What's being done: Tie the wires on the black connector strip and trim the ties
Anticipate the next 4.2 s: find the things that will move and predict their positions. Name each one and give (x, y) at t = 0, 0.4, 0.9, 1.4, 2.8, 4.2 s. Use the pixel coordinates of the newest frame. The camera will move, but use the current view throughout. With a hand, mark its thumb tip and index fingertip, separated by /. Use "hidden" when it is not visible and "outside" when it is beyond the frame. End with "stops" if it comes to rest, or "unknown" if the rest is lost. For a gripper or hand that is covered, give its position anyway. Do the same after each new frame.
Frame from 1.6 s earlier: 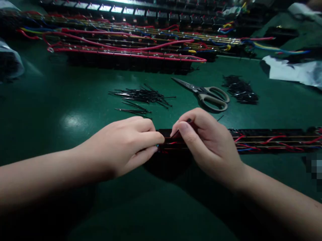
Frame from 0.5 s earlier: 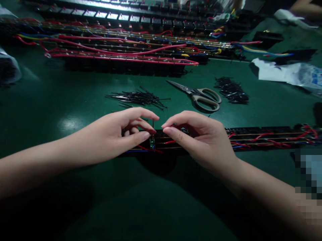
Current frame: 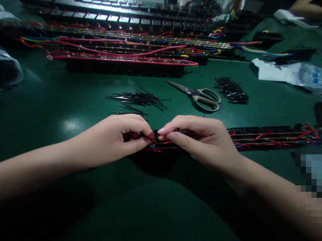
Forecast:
black cable tie: (160, 135) (171, 123) (171, 124) (172, 125) hidden (176, 123)
left hand: (149, 139)/(153, 144) (150, 142)/(146, 148) (150, 142)/(148, 146) (149, 142)/(147, 142) (150, 146)/(154, 148) (144, 140)/(139, 147)
right hand: (164, 134)/(157, 136) (165, 122)/(161, 126) (168, 119)/(164, 124) (164, 125)/(164, 128) (154, 140)/(165, 141) (180, 111)/(182, 117)

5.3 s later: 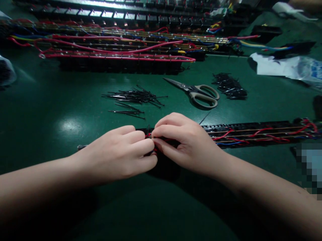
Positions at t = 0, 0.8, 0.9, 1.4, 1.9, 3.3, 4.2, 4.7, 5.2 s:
left hand: (148, 148)/(146, 155) (149, 146)/(152, 153) (149, 146)/(150, 153) (150, 146)/(149, 150) (151, 145)/(148, 150) (148, 146)/(144, 149) (150, 144)/(145, 149) (151, 142)/(144, 146) (147, 140)/(145, 144)
right hand: (155, 138)/(150, 141) (157, 140)/(154, 145) (158, 140)/(154, 145) (157, 140)/(153, 145) (157, 140)/(153, 146) (154, 140)/(153, 146) (154, 141)/(153, 146) (154, 142)/(155, 149) (157, 143)/(155, 150)

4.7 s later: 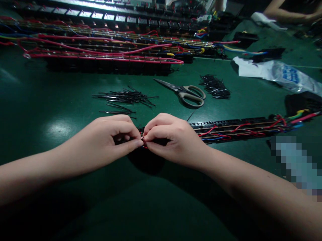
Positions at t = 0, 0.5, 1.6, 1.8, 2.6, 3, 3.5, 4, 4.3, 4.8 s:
black cable tie: (142, 139) (142, 138) (143, 137) (143, 138) (140, 145) (140, 148) (139, 151) (140, 150) (141, 142) hidden
left hand: (141, 139)/(135, 144) (138, 138)/(136, 142) (139, 141)/(137, 144) (138, 140)/(136, 145) (140, 149)/(135, 157) (139, 161)/(139, 165) (137, 174)/(136, 178) (140, 168)/(137, 169) (144, 163)/(138, 165) (146, 157)/(145, 152)
right hand: (145, 139)/(146, 146) (147, 140)/(146, 147) (148, 136)/(148, 140) (149, 135)/(148, 139) (140, 151)/(141, 144) (141, 149)/(140, 144) (143, 146)/(142, 145) (143, 147)/(140, 144) (175, 102)/(167, 98) (182, 95)/(185, 88)

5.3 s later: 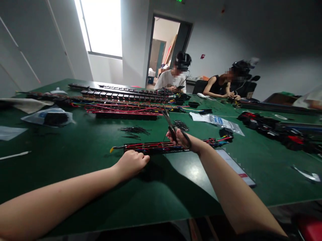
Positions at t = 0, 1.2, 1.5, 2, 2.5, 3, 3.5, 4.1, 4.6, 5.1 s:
grey-handled scissors: (174, 131) (168, 156) (168, 156) (167, 157) (177, 144) (169, 146) (165, 147) stops
left hand: (142, 159)/(143, 161) (143, 156)/(138, 160) (142, 158)/(139, 160) (142, 158)/(137, 161) (142, 165)/(143, 167) (138, 155)/(141, 155) (139, 141)/(144, 143) (139, 140)/(143, 142) (142, 141)/(143, 140) (142, 141)/(143, 135)
right hand: (166, 137)/(163, 135) (166, 160)/(178, 165) (165, 161)/(177, 165) (163, 164)/(176, 165) (178, 150)/(186, 153) (167, 153)/(172, 154) (162, 157)/(169, 154) (159, 156)/(168, 152) (159, 156)/(167, 153) (162, 157)/(171, 153)

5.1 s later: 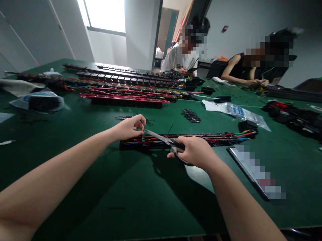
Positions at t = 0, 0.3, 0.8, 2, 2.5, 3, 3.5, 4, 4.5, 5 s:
grey-handled scissors: (170, 143) (165, 146) (164, 146) (173, 136) (184, 130) (194, 133) (192, 146) (189, 145) (194, 140) (204, 136)
left hand: (143, 133)/(144, 126) (143, 131)/(141, 123) (143, 131)/(141, 124) (114, 193)/(130, 192) (128, 181)/(134, 185) (159, 156)/(161, 159) (173, 130)/(171, 133) (171, 129)/(171, 132) (164, 146)/(164, 147) (159, 154)/(159, 155)
right hand: (166, 153)/(178, 149) (164, 155)/(175, 151) (162, 153)/(172, 149) (165, 140)/(179, 144) (175, 134)/(192, 140) (188, 141)/(199, 142) (188, 155)/(200, 155) (185, 152)/(194, 151) (189, 147)/(201, 150) (201, 144)/(209, 149)

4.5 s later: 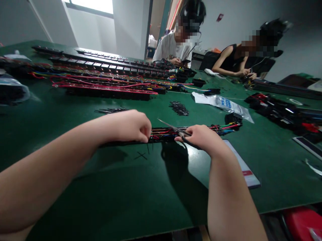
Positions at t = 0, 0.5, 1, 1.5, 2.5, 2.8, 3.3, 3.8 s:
grey-handled scissors: (180, 133) (188, 128) (186, 148) (180, 146) (181, 147) stops
left hand: (146, 139)/(146, 141) (142, 148)/(142, 149) (152, 156)/(150, 157) (148, 154)/(151, 157) (142, 153)/(141, 158) (139, 153)/(141, 152) (141, 149)/(143, 150) (148, 130)/(145, 131)
right hand: (175, 139)/(187, 142) (184, 137)/(193, 142) (186, 158)/(197, 162) (177, 156)/(189, 157) (179, 158)/(194, 156) (179, 158)/(193, 156) (177, 159)/(190, 156) (177, 158)/(190, 158)

